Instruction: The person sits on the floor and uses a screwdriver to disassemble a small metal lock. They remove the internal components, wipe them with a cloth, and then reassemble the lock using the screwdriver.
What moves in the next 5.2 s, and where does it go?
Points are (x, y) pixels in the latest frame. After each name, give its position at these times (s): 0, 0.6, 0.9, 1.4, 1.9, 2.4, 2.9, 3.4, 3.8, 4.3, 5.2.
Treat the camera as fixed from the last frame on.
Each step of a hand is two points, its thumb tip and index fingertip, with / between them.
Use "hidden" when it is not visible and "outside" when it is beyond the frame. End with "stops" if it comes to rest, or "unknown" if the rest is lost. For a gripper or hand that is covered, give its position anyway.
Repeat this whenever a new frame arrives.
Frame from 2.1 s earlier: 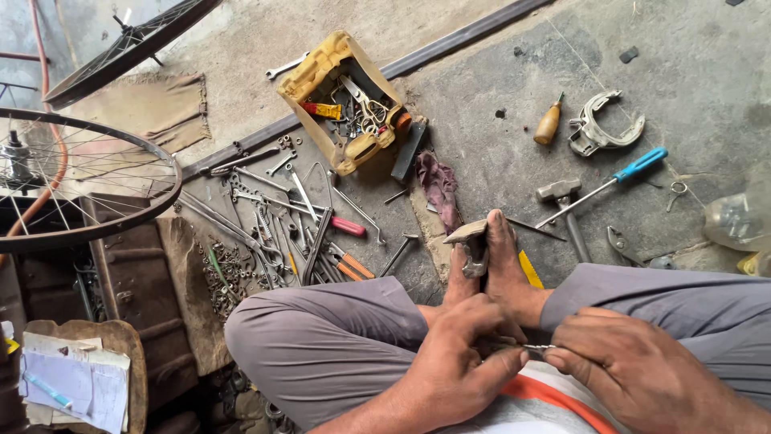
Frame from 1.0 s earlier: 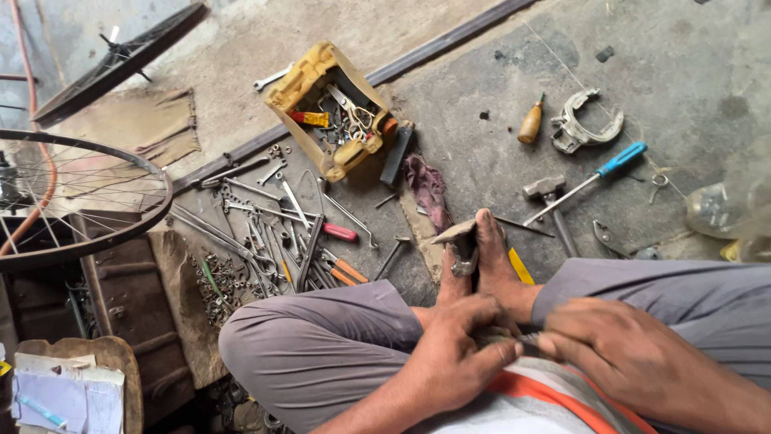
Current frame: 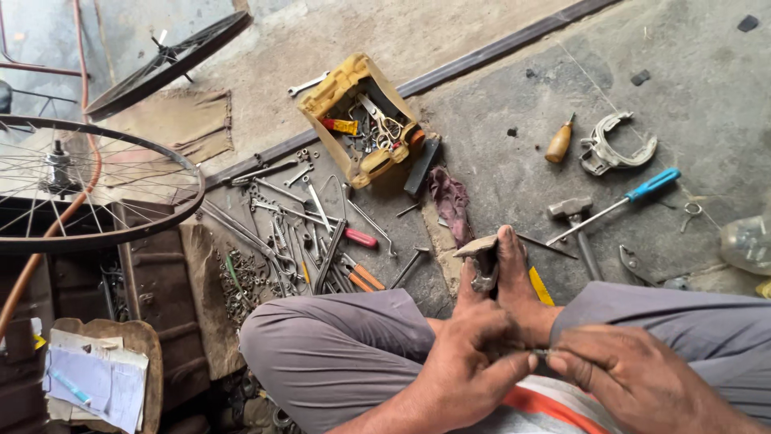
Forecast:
small brass lock mechanism: (506, 351) (509, 352) (504, 349) (509, 348) (501, 350) (494, 336) (491, 347) (491, 343) (490, 339) (488, 344) (496, 368)
small silver key: (541, 353) (538, 350) (540, 355) (544, 354) (537, 337) (533, 339) (532, 356) (530, 337) (533, 341) (531, 345) (537, 369)
left hand: (531, 363)/(509, 355) (530, 366)/(516, 351) (530, 364)/(523, 356) (536, 363)/(523, 357) (506, 322)/(514, 335) (523, 345)/(521, 342) (521, 360)/(512, 357) (487, 318)/(499, 330) (506, 356)/(512, 347) (512, 360)/(503, 347) (517, 383)/(513, 369)
right hand: (560, 368)/(561, 360) (558, 361)/(565, 354) (554, 365)/(562, 364) (558, 352)/(558, 348) (549, 323)/(565, 352) (529, 331)/(542, 357) (542, 355)/(558, 370) (541, 353)/(531, 322) (542, 362)/(534, 329) (538, 356)/(533, 344) (544, 376)/(566, 402)

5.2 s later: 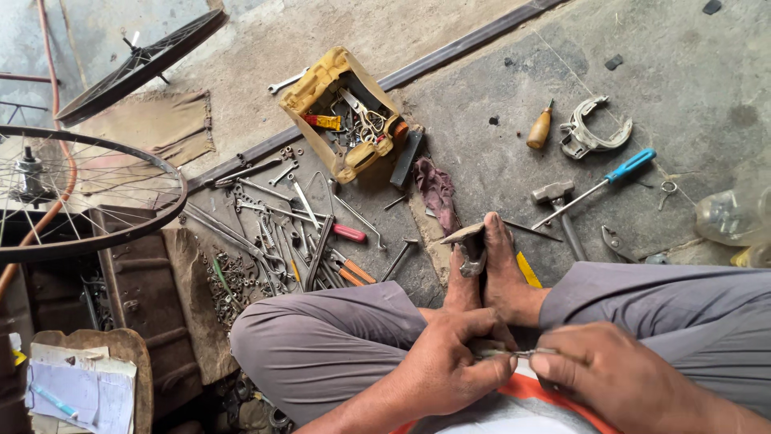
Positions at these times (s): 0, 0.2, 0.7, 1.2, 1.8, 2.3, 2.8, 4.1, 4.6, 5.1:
small brass lock mechanism: (488, 351) (488, 355) (487, 331) (491, 328) (494, 337) (476, 329) (480, 319) (473, 331) (466, 331) (475, 329)
small silver key: (530, 352) (530, 358) (526, 331) (529, 331) (523, 338) (514, 317) (518, 320) (518, 336) stops
left hand: (509, 365)/(505, 352) (509, 368)/(507, 358) (507, 343)/(502, 337) (512, 342)/(507, 335) (520, 348)/(506, 344) (480, 305)/(484, 312) (473, 290)/(489, 299) (502, 345)/(498, 330) stops
right hand: (536, 358)/(559, 384) (538, 363)/(561, 380) (533, 341)/(541, 360) (540, 337)/(562, 359) (542, 333)/(567, 359) (539, 338)/(528, 293) (525, 329)/(515, 302) (532, 351)/(536, 341) (529, 346)/(534, 338) (529, 344)/(524, 330)

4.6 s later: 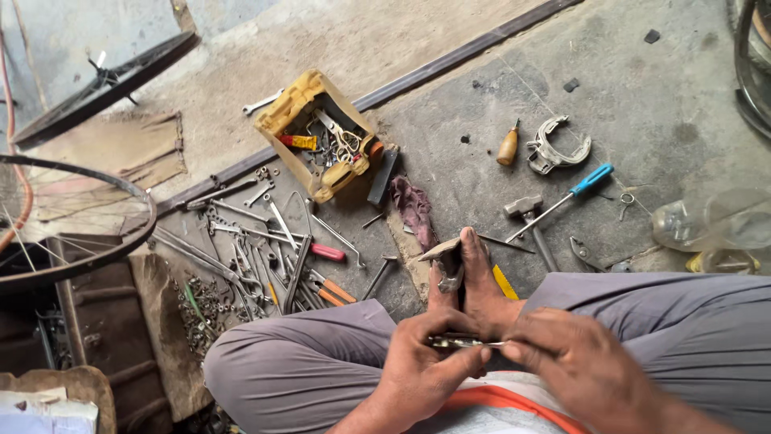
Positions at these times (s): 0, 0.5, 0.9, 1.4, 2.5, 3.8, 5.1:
small brass lock mechanism: (453, 341) (461, 340) (462, 344) (462, 340) (386, 294) hidden (430, 203)
small silver key: (496, 345) (501, 344) (505, 350) (501, 343) hidden (500, 132) (404, 263)
left hand: (487, 352)/(481, 342) (489, 352)/(483, 340) (494, 356)/(486, 348) (494, 356)/(486, 335) (408, 302)/(404, 292) (447, 206)/(434, 188) (396, 260)/(399, 255)
right hand: (514, 353)/(518, 346) (514, 351)/(508, 338) (518, 354)/(526, 348) (513, 351)/(520, 346) (606, 294)/(612, 302) (524, 145)/(520, 160) (543, 196)/(554, 193)

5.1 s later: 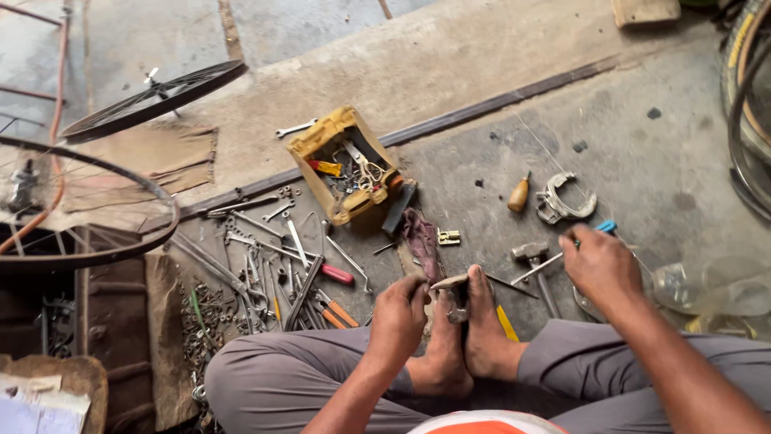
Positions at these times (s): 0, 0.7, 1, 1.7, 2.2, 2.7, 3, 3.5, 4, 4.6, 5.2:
small silver key: (431, 289) (449, 284) (453, 285) (448, 286) (458, 281) (460, 285) hidden hidden hidden hidden hidden
thin metal file: (511, 286) (511, 286) (508, 278) (508, 287) (457, 280) (464, 287) (459, 288) (455, 284) (456, 277) (461, 280) (465, 281)
left hand: (424, 286)/(427, 281) (446, 289)/(443, 281) (446, 291)/(447, 283) (447, 291)/(444, 285) (455, 285)/(452, 281) stops
right hand: (562, 241)/(572, 239) (512, 314)/(515, 315) (519, 302)/(528, 295) (521, 292)/(523, 283) (487, 303)/(479, 276) (481, 304)/(478, 276) (479, 306)/(476, 281) (475, 308)/(474, 284) (475, 307)/(475, 279) (471, 304)/(471, 275) (485, 300)/(483, 275)

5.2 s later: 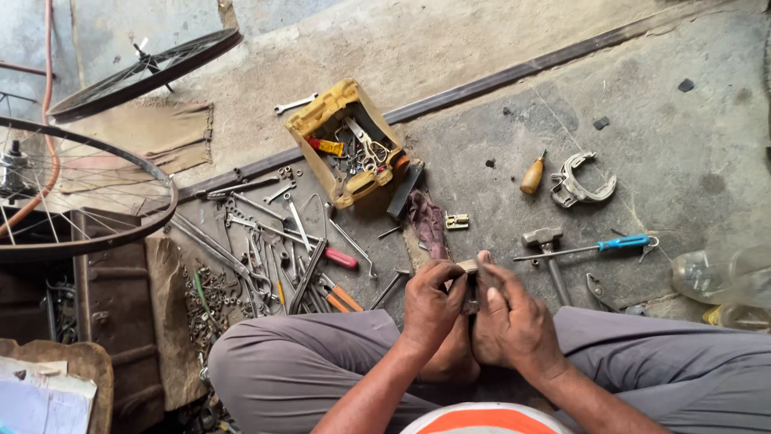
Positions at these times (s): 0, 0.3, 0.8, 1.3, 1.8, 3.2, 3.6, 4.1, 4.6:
thin metal file: (475, 277) (470, 276) (459, 258) (460, 260) (467, 281) (468, 277) (466, 264) (459, 257) (448, 249)
right hand: (493, 290)/(492, 264) (481, 301)/(480, 277) (477, 286)/(474, 263) (480, 296)/(482, 255) (478, 297)/(477, 263) (480, 308)/(477, 269) (485, 283)/(480, 257) (476, 283)/(468, 255) (469, 284)/(462, 256)

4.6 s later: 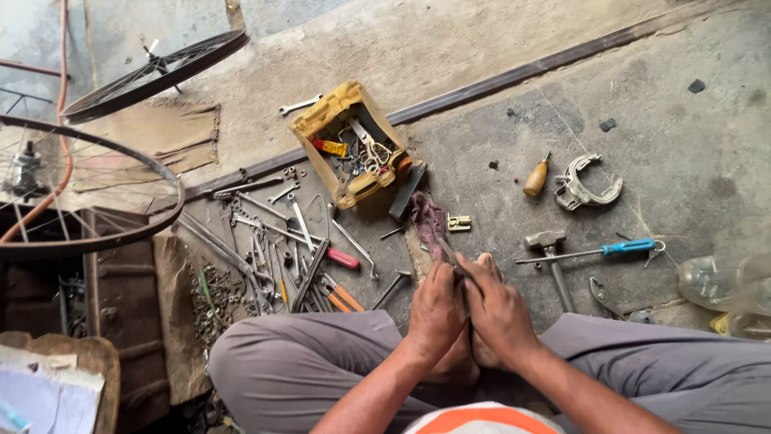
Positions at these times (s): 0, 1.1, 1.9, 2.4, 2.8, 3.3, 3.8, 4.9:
small silver key: hidden (457, 185) (461, 271) hidden hidden hidden hidden hidden
thin metal file: (449, 253) (483, 251) (478, 274) (468, 267) (467, 267) (469, 274) (454, 257) (463, 263)
left hand: (459, 281)/(454, 276) (449, 194)/(446, 186) (457, 273)/(454, 269) (461, 273)/(460, 268) (463, 274)/(460, 269) (464, 277)/(462, 272) stops
right hand: (471, 289)/(464, 260) (503, 277)/(501, 256) (485, 286)/(482, 261) (480, 293)/(479, 260) (477, 293)/(476, 260) (474, 288)/(472, 260) (472, 286)/(469, 261) (480, 290)/(476, 263)

